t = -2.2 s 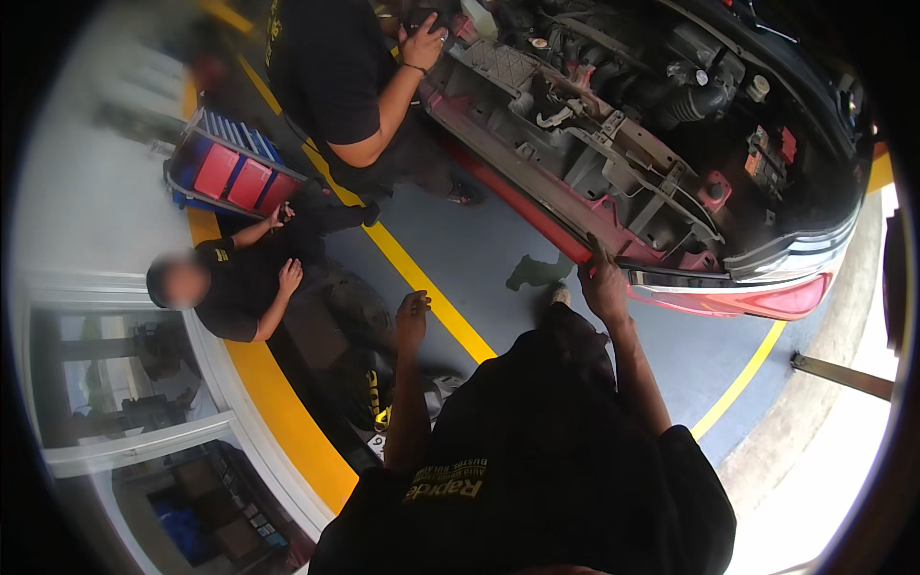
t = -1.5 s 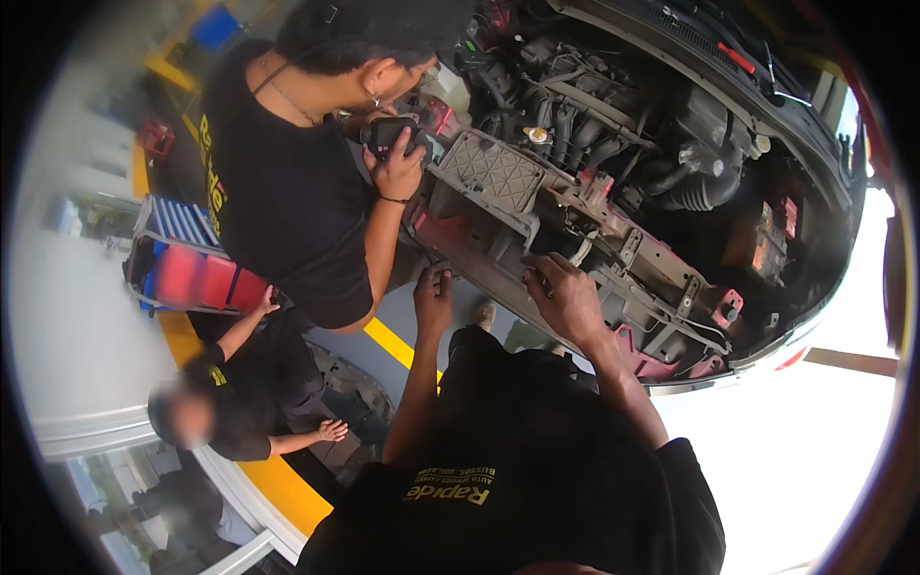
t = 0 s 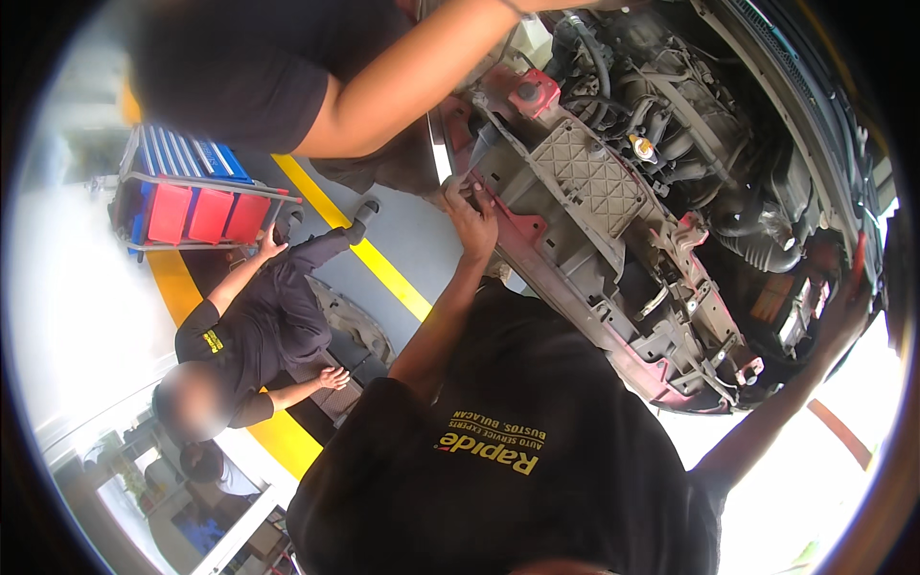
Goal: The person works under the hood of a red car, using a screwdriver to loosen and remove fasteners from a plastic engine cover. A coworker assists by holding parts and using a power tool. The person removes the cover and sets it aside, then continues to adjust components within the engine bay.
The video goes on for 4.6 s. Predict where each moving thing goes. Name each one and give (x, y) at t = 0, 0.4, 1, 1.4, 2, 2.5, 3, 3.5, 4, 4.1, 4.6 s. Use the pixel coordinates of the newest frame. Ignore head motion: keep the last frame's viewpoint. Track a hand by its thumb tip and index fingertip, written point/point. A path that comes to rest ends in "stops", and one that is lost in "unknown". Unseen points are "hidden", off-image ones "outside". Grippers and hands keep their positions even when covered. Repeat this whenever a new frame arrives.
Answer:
red-handled screwdriver: (860, 253) (616, 318) (579, 363) (591, 367) (589, 361) (589, 359) (600, 352) (595, 348) (588, 349) stops
left hand: (477, 185)/(463, 170) (481, 188)/(474, 163) (577, 308)/(582, 316) (599, 324)/(597, 337) (597, 316)/(595, 331) (596, 310)/(594, 325) (598, 308)/(596, 327) (599, 308)/(591, 326) (594, 299)/(582, 295) (597, 296)/(591, 287) (597, 292)/(610, 287)
right hand: (854, 265)/(856, 246) (645, 346)/(636, 327) (571, 381)/(576, 376) (569, 385)/(586, 367) (570, 373)/(579, 356) (572, 376)/(585, 356) (579, 375)/(579, 366) (571, 375)/(583, 354) (559, 374)/(584, 350) stops

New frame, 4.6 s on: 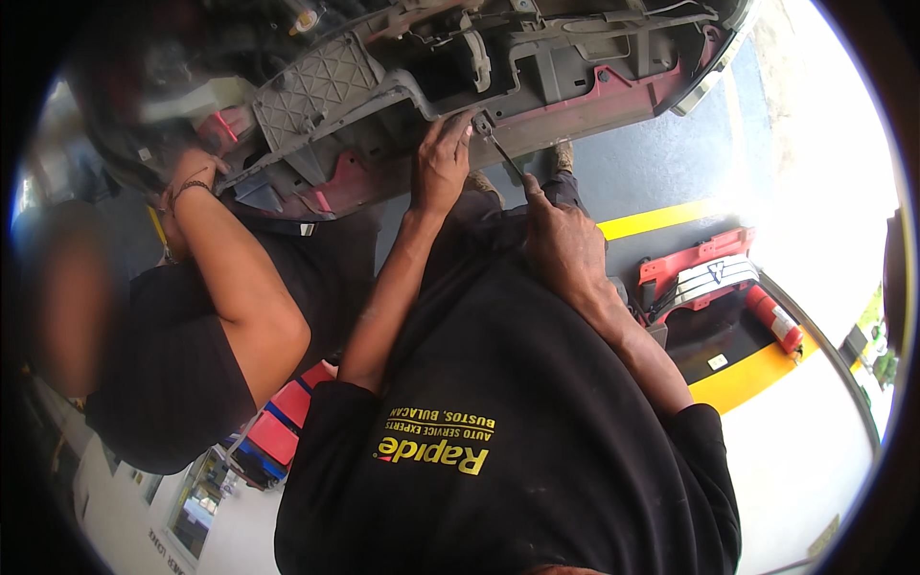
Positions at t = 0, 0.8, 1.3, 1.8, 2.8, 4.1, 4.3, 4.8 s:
red-handled screwdriver: (522, 178) (509, 179) (506, 179) (512, 175) (532, 170) (637, 139) (644, 136) (655, 126)
small black push clip: (482, 124) (482, 124) (482, 124) (478, 123) (482, 122) (563, 133) hidden hidden
left hand: (470, 128)/(473, 109) (472, 127)/(473, 112) (471, 126)/(472, 110) (472, 127)/(476, 108) (480, 131)/(477, 110) (563, 108)/(570, 121) (609, 101)/(610, 118) (614, 101)/(617, 113)
right hand: (539, 219)/(533, 179) (521, 212)/(521, 182) (518, 213)/(517, 184) (526, 202)/(527, 184) (548, 191)/(544, 167) (650, 162)/(642, 144) (654, 159)/(646, 139) (674, 151)/(661, 132)

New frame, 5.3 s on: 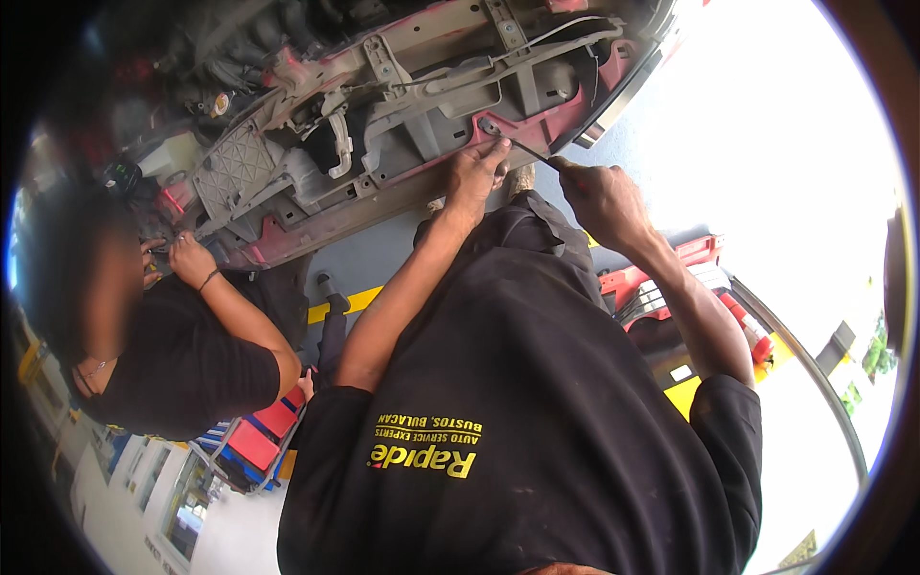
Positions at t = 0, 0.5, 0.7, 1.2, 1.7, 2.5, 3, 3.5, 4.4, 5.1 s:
red-handled screwdriver: (546, 160) (533, 168) (543, 162) (535, 160) (546, 175) (584, 136) (641, 102) (604, 66) (389, 196) (257, 289)
left hand: (508, 139)/(511, 156) (502, 135)/(507, 156) (481, 127)/(474, 120) (474, 130)/(472, 109) (480, 141)/(477, 124) outside unknown
right hand: (568, 191)/(553, 162) (562, 199)/(545, 169) (565, 186)/(551, 171) (557, 183)/(544, 160) (575, 204)/(562, 181) (601, 171)/(598, 142) (653, 135)/(653, 104) (622, 100)/(618, 64) (416, 204)/(391, 181) (257, 304)/(259, 285)

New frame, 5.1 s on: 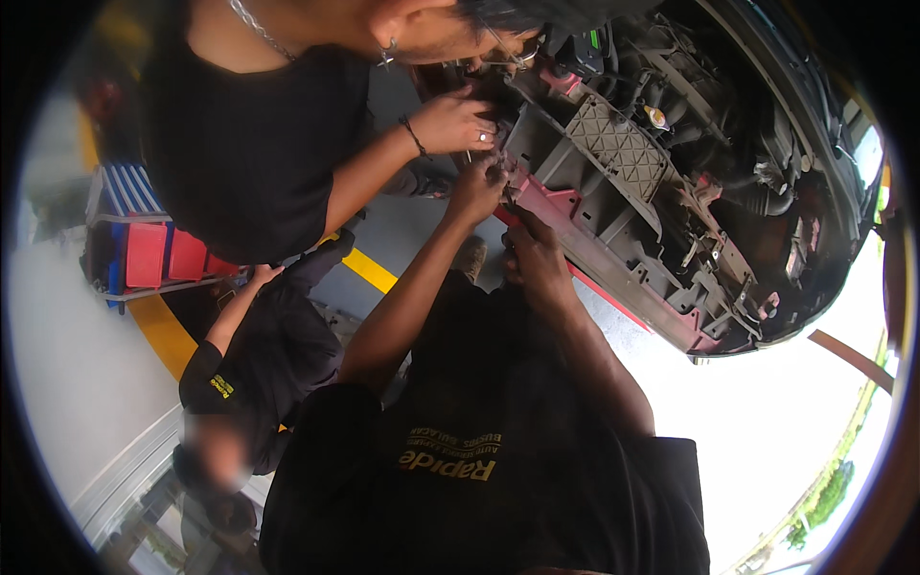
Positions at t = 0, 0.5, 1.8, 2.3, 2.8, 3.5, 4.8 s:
red-handled screwdriver: (517, 216) (512, 217) (527, 185) (527, 178) (526, 175) (526, 175) (534, 220)
left hand: (507, 169)/(507, 165) (496, 163)/(490, 154) (531, 168)/(524, 178) (528, 167)/(526, 183) (521, 168)/(527, 173) (522, 169)/(524, 174) (493, 145)/(495, 138)
right hand: (513, 227)/(506, 209) (520, 242)/(513, 220) (522, 190)/(515, 198) (524, 185)/(517, 197) (524, 192)/(519, 195) (520, 187)/(515, 182) (536, 245)/(536, 222)

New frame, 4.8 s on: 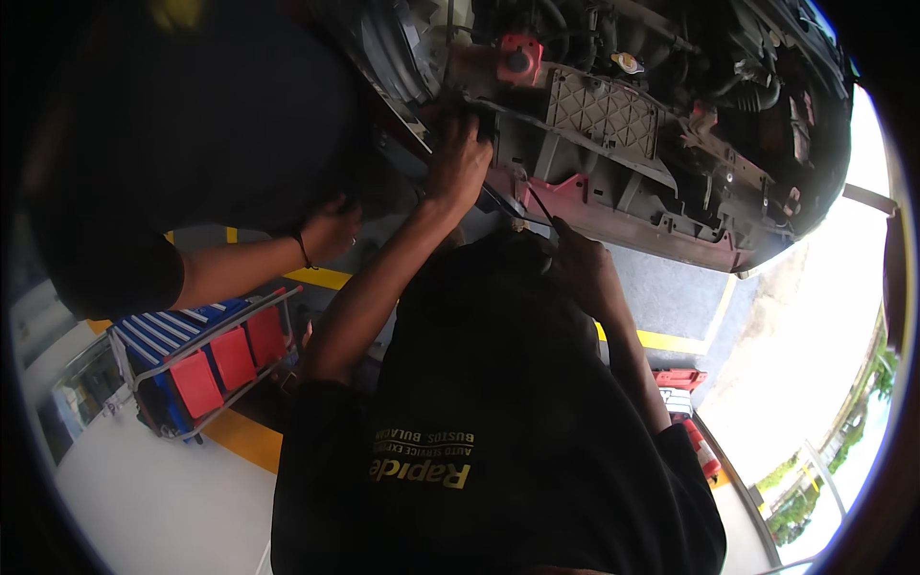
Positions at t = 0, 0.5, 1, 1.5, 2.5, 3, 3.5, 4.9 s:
red-handled screwdriver: (551, 218) (531, 216) (519, 218) (503, 201) (511, 224) (556, 266) (712, 220) hidden
small black push clip: hidden hidden hidden hidden (473, 175) (438, 129) hidden hidden
left hand: (476, 154)/(475, 145) (463, 144)/(464, 135) (476, 147)/(469, 137) (472, 144)/(466, 131) (469, 181)/(474, 169) (433, 135)/(435, 115) unknown
right hand: (563, 243)/(552, 218) (543, 241)/(538, 214) (530, 238)/(525, 215) (508, 213)/(503, 211) (531, 259)/(520, 229) (562, 292)/(564, 267) (705, 238)/(714, 220) (753, 5)/outside

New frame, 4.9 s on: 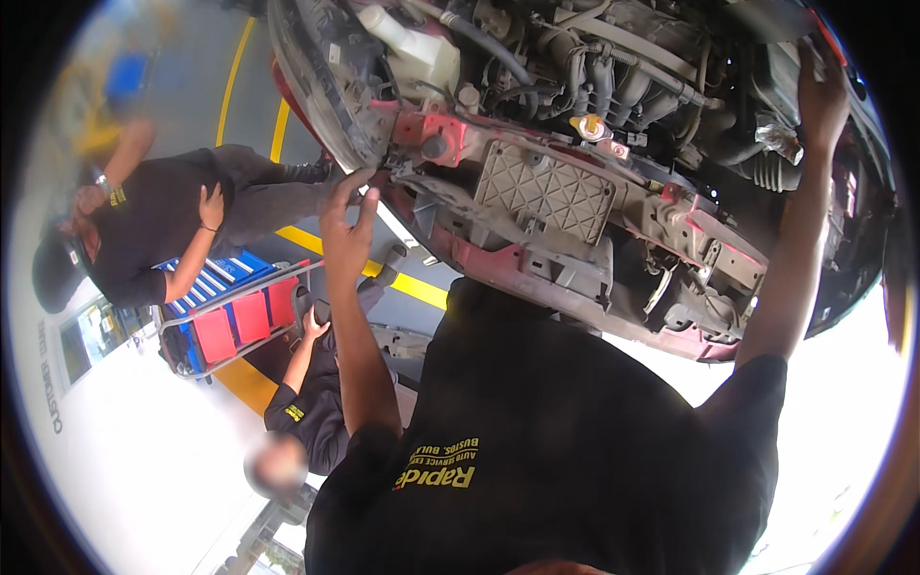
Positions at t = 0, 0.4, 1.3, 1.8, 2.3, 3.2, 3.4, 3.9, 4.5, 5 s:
dusty black plastic engine cover: (607, 299) (579, 270) (594, 293) (601, 299) (593, 291) (581, 300) (580, 304) (608, 289) (642, 236) (601, 257)
left hand: (377, 190)/(375, 174) (410, 193)/(420, 166) (399, 171)/(408, 157) (399, 189)/(405, 164) (396, 182)/(410, 165) (426, 197)/(395, 172) (427, 196)/(397, 173) (410, 181)/(405, 162) (408, 278)/(409, 270) (420, 366)/(424, 363)
right hand: (785, 58)/(787, 44) (583, 268)/(591, 225) (586, 265)/(579, 239) (674, 327)/(696, 327) (702, 316)/(717, 310) (704, 325)/(714, 320) (702, 339)/(711, 324) (712, 319)/(721, 309) (715, 291)/(738, 285) (559, 246)/(578, 219)

